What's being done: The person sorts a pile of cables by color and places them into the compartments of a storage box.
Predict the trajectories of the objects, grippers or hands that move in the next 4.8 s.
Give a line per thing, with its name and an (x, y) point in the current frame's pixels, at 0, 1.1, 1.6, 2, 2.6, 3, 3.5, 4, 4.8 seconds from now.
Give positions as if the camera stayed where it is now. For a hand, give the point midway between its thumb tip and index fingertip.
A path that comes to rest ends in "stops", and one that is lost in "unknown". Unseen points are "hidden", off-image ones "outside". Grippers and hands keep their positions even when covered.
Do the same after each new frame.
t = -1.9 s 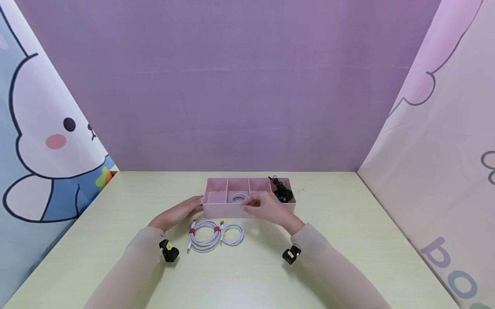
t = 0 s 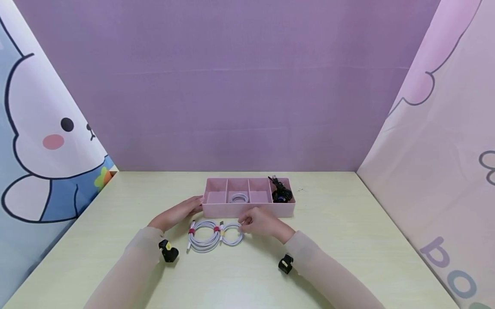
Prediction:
small white coiled cable with yellow tie: (232, 233) (235, 238) (234, 237) (235, 237) (234, 233) (234, 228) (234, 221) (235, 214) (237, 204)
right hand: (237, 228) (239, 233) (237, 231) (237, 230) (238, 225) (238, 220) (239, 214) (240, 207) (242, 198)

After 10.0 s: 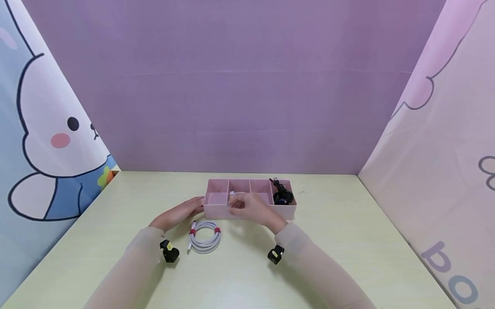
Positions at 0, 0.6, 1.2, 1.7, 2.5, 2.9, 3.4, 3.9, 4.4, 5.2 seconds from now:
large white coiled cable with red ties: (205, 237) (205, 237) (205, 237) (205, 237) (204, 238) (209, 241) (209, 244) (211, 245) (213, 240) (215, 232)
right hand: (227, 210) (220, 219) (217, 226) (214, 228) (214, 236) (217, 236) (216, 238) (217, 236) (219, 231) (221, 223)

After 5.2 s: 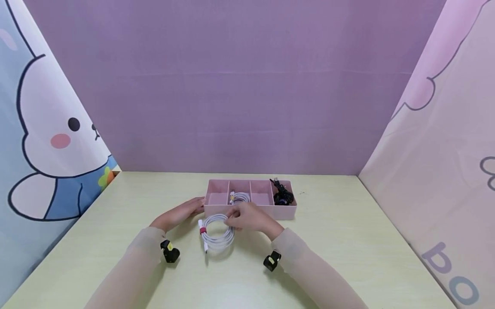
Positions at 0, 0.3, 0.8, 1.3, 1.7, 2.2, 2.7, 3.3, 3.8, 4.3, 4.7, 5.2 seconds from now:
large white coiled cable with red ties: (217, 232) (219, 224) (225, 215) (232, 207) (236, 202) (241, 195) (243, 191) (244, 188) (244, 189) (243, 193) stops
right hand: (223, 223) (226, 216) (233, 207) (238, 200) (243, 195) (247, 189) (249, 185) (251, 182) (250, 182) (249, 181) (248, 182) (248, 186)

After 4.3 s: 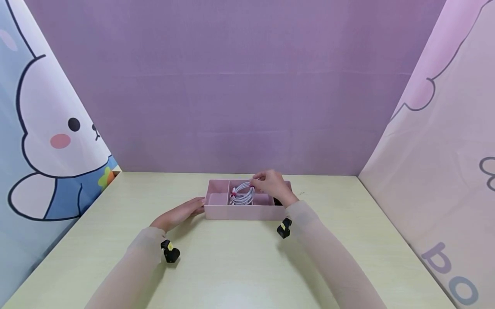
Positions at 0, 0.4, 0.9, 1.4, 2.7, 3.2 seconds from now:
right hand: (249, 181) (248, 182) (248, 186) (251, 190) (273, 198) (280, 199)

